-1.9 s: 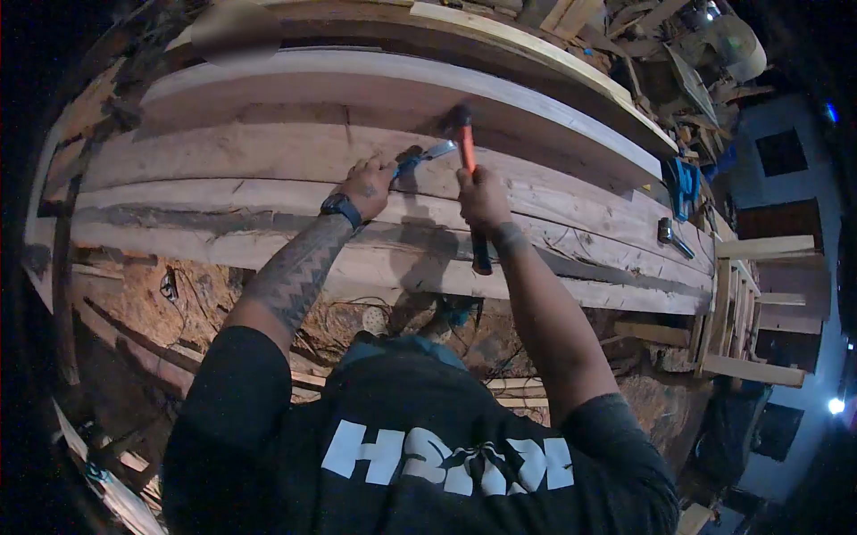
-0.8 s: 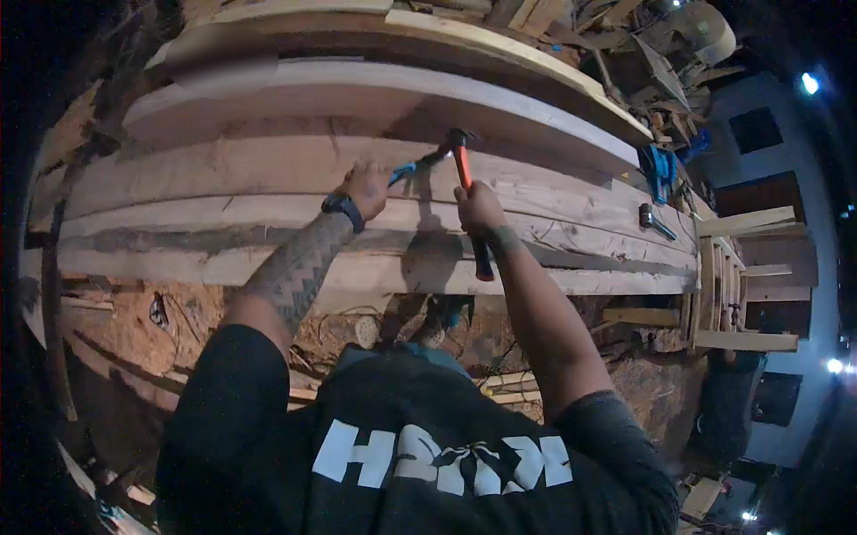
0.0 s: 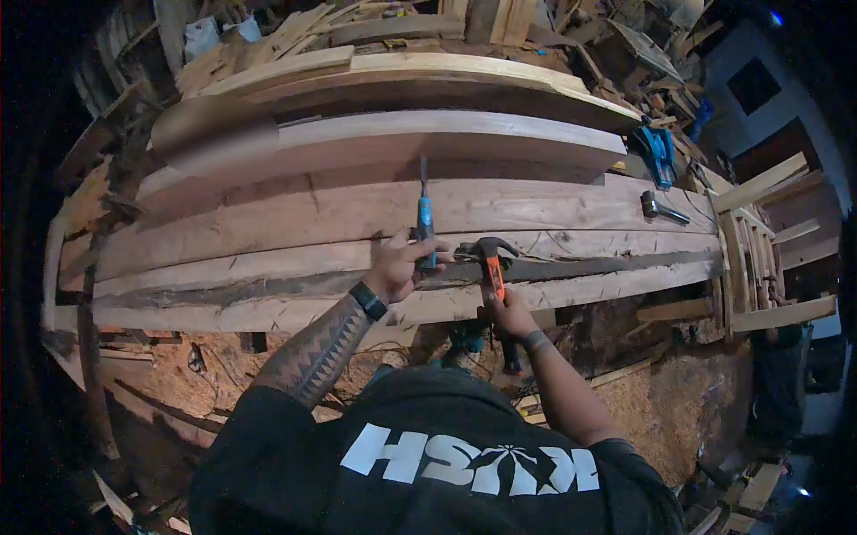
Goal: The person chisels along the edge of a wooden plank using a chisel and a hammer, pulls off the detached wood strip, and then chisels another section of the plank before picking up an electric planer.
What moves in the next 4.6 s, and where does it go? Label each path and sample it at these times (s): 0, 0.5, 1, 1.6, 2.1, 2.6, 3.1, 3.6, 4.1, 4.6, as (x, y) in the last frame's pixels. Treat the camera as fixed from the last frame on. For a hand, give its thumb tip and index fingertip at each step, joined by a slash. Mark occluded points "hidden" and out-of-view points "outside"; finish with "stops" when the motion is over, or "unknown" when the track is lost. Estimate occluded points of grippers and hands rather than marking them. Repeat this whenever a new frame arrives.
blue-handled chisel: (424, 214) (446, 183) (441, 174) (416, 172) (416, 201) (416, 199) (418, 197) (418, 198) (449, 237) (558, 309)
orange-handled claw hammer: (499, 292) (501, 291) (501, 291) (499, 289) (517, 195) (490, 177) (479, 208) (502, 215) (574, 358) (595, 355)
left hand: (432, 237)/(432, 237) (468, 213)/(456, 210) (463, 190)/(459, 197) (421, 202)/(409, 193) (397, 213)/(396, 197) (397, 207)/(396, 203) (397, 209)/(395, 204) (401, 214)/(403, 200) (446, 278)/(462, 258) (555, 321)/(569, 303)
right hand: (491, 296)/(493, 297) (492, 293)/(491, 295) (491, 294)/(492, 299) (492, 294)/(490, 296) (501, 222)/(501, 213) (477, 189)/(485, 188) (474, 219)/(482, 218) (496, 225)/(502, 230) (561, 370)/(562, 362) (585, 367)/(586, 365)

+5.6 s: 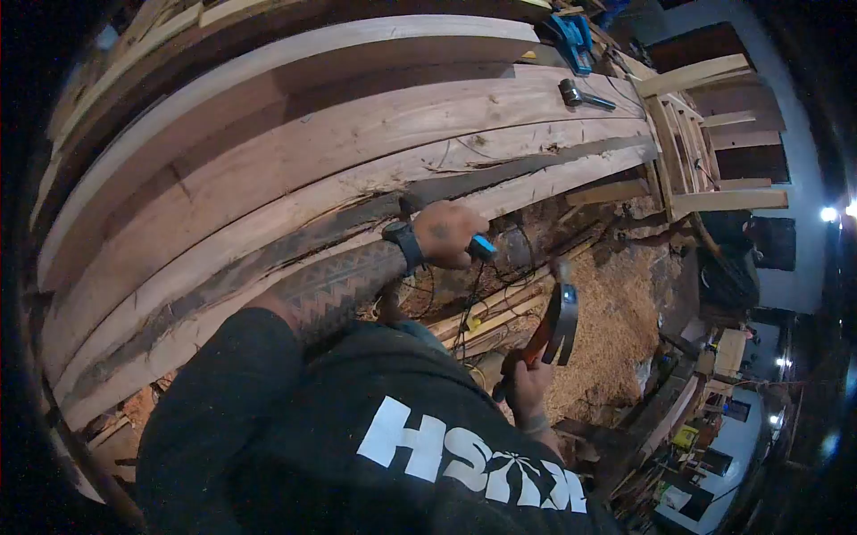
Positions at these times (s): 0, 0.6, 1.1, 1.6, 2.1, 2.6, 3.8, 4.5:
blue-handled chisel: (478, 246) (466, 235) (469, 233) (472, 235) (469, 236) (464, 219) (505, 165) (489, 261)
orange-handled claw hammer: (538, 344) (491, 322) (484, 311) (485, 306) (496, 298) (505, 287) (505, 318) (529, 335)
left hand: (464, 254)/(475, 232) (461, 245)/(458, 228) (465, 241)/(465, 231) (462, 241)/(465, 228) (461, 243)/(462, 226) (461, 229)/(457, 217) (508, 188)/(484, 176) (484, 257)/(495, 250)
right hand: (516, 355)/(517, 350) (478, 335)/(479, 334) (476, 321)/(480, 323) (479, 315)/(479, 314) (488, 311)/(484, 315) (491, 301)/(488, 306) (502, 329)/(495, 340) (526, 343)/(516, 358)

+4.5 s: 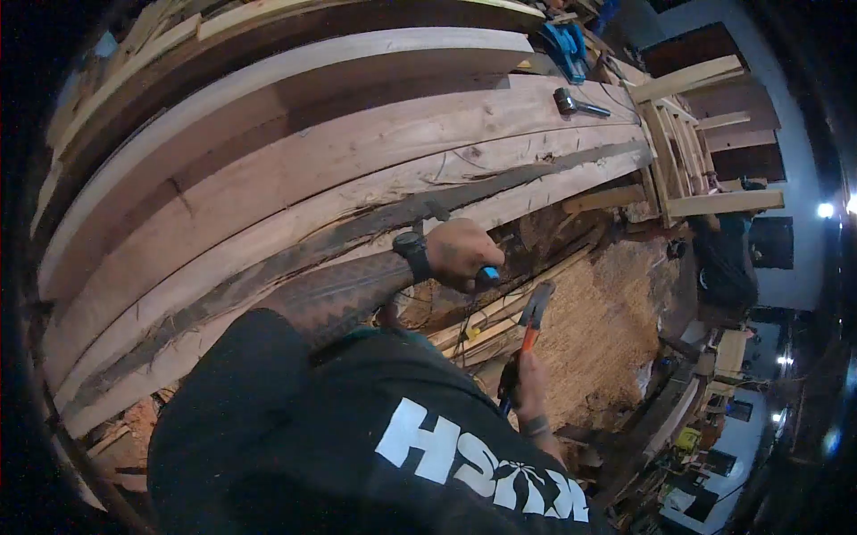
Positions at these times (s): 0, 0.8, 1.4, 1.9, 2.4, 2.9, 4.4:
blue-handled chisel: (486, 273) (485, 236) (479, 230) (475, 226) (546, 251) (515, 239) (489, 226)
orange-handled claw hammer: (526, 344) (559, 358) (494, 297) (490, 299) (530, 338) (544, 344) (567, 328)
left hand: (481, 269)/(491, 262) (478, 244)/(487, 232) (476, 246)/(476, 229) (476, 238)/(470, 223) (532, 256)/(536, 239) (503, 252)/(511, 233) (496, 236)/(486, 221)
right hand: (524, 352)/(514, 367) (518, 346)/(514, 346) (489, 310)/(490, 310) (483, 310)/(485, 309) (527, 344)/(515, 351) (543, 349)/(529, 356) (520, 318)/(520, 317)

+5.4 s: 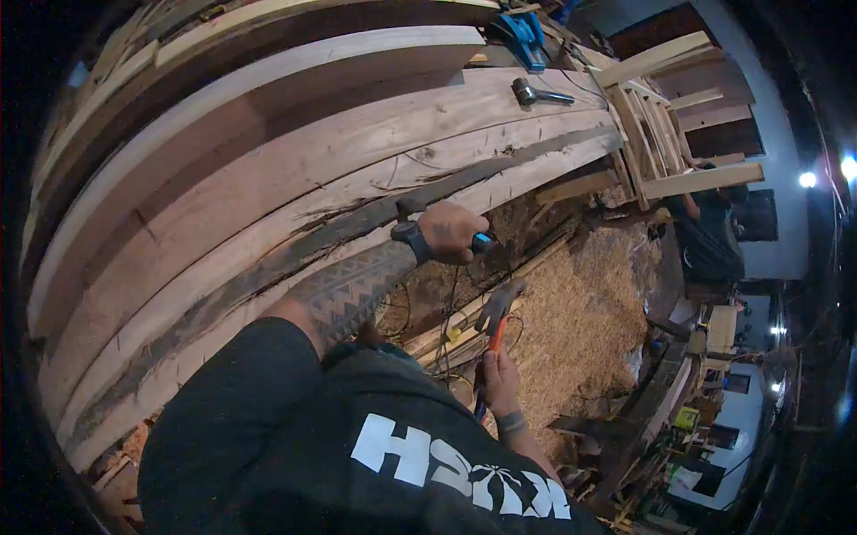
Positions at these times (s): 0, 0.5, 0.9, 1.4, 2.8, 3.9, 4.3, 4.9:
blue-handled chisel: (478, 241) (468, 223) (463, 216) (458, 210) (376, 170) (529, 134) stops
orange-handled claw hammer: (495, 342) (491, 330) (513, 309) (517, 292) (445, 411) (551, 268) (596, 205) (680, 157)
left hand: (467, 257)/(479, 235) (458, 239)/(461, 220) (461, 232)/(454, 214) (455, 228)/(453, 206) (387, 186)/(375, 170) (548, 128)/(534, 128) (544, 132)/(531, 131) (551, 148)/(537, 146)
right hand: (490, 352)/(484, 364) (485, 342)/(482, 350) (510, 314)/(499, 323) (502, 299)/(491, 313) (442, 429)/(442, 435) (551, 270)/(547, 282) (599, 214)/(593, 217) (663, 165)/(651, 164)

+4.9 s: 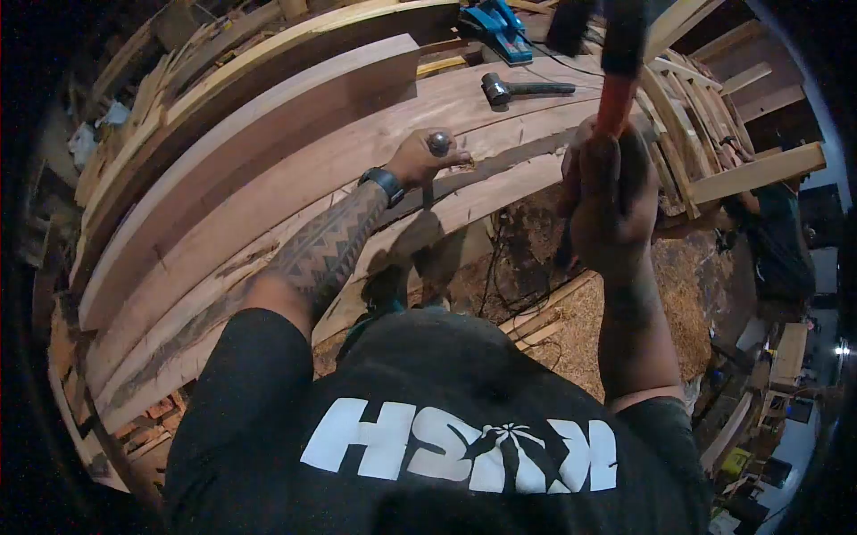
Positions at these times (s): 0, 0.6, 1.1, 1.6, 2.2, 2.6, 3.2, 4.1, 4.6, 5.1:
blue-handled chisel: (435, 150) (463, 125) (482, 109) (432, 136) (446, 139) (457, 152) (468, 176) (458, 128) (470, 148) (469, 158)
orange-handled claw hammer: (609, 120) (483, 177) (565, 171) (597, 271) (588, 253) (605, 165) (529, 223) (565, 266) (676, 245) (587, 190)
left hand: (467, 158)/(452, 158) (466, 157)/(455, 153) (491, 116)/(475, 116) (445, 101)/(433, 111) (477, 128)/(461, 134) (483, 159)/(473, 157) (490, 185)/(478, 179) (491, 127)/(472, 133) (498, 161)/(480, 159) (490, 166)/(480, 153)
right hand: (557, 144)/(554, 151) (492, 192)/(505, 194) (562, 195)/(556, 210) (594, 268)/(586, 289) (589, 259)/(580, 273) (590, 203)/(583, 193) (526, 233)/(529, 243) (562, 271)/(559, 283) (640, 243)/(619, 240) (545, 207)/(550, 202)

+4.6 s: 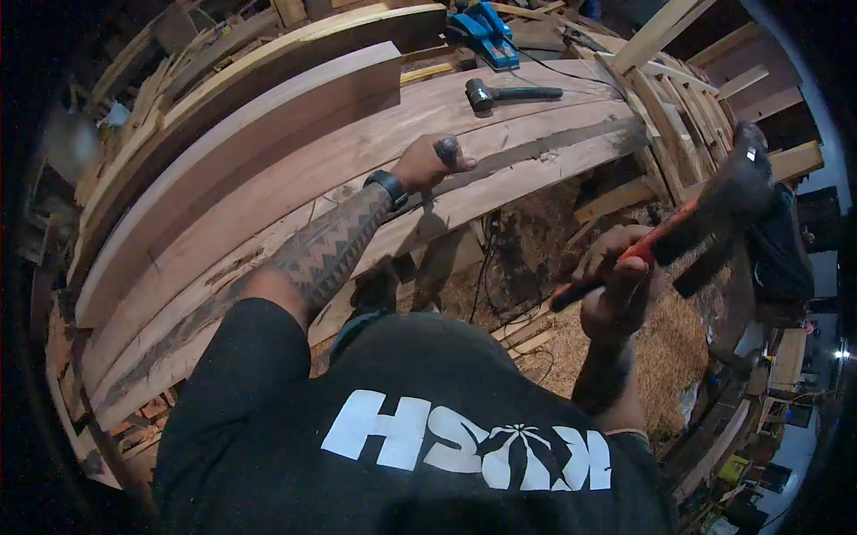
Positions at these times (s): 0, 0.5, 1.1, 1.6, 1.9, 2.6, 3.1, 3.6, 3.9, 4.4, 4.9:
blue-handled chisel: (443, 154) (444, 164) (388, 134) (441, 133) (441, 132) (463, 146) (466, 186) (464, 190) (462, 192) (382, 161) (423, 163)
orange-handled claw hammer: (649, 247) (556, 193) (517, 297) (526, 299) (526, 286) (540, 222) (582, 229) (491, 233) (509, 291) (534, 392) (518, 346)
left hand: (471, 166)/(453, 165) (464, 171)/(455, 159) (395, 89)/(392, 102) (474, 125)/(456, 133) (474, 126)/(455, 134) (479, 167)/(469, 160) (479, 205)/(477, 182) (475, 202)/(465, 190) (468, 197)/(463, 187) (385, 170)/(378, 161) (405, 162)/(404, 158)
right hand: (607, 247)/(586, 244) (510, 211)/(518, 206) (515, 303)/(519, 320) (523, 309)/(524, 317) (522, 297)/(524, 304) (526, 238)/(528, 236) (538, 235)/(533, 235) (490, 247)/(493, 244) (506, 296)/(506, 308) (527, 396)/(532, 402) (514, 356)/(520, 361)

